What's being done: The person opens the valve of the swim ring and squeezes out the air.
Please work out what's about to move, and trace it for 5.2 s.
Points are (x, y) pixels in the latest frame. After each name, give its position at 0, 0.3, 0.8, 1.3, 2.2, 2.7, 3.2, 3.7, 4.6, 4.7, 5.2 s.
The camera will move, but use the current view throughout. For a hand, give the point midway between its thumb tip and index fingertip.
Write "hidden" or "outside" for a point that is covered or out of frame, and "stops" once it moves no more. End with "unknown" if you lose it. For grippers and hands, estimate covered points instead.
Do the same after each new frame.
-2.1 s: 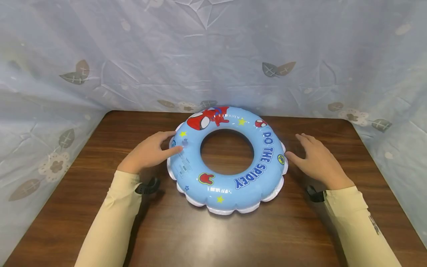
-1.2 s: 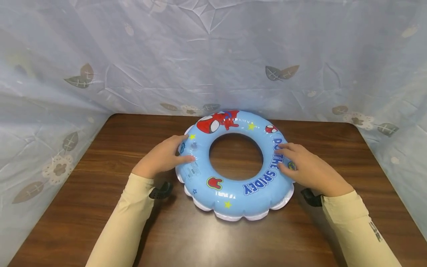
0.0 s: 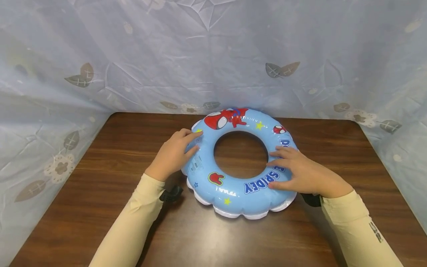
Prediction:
left hand: (200, 141) (199, 142) (202, 150) (203, 150) (200, 144) (201, 146) (197, 143) stops
right hand: (267, 176) (265, 177) (266, 171) (269, 165) (276, 153) (276, 155) (279, 152) (279, 155) (275, 165) (275, 167) (274, 169)

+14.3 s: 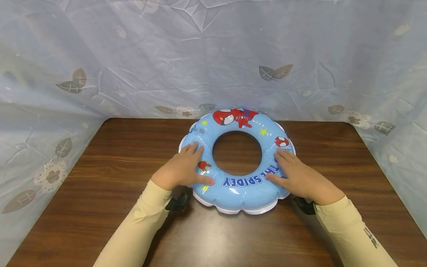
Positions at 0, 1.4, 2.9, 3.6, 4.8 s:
right hand: (268, 165) (267, 167) (263, 184) stops

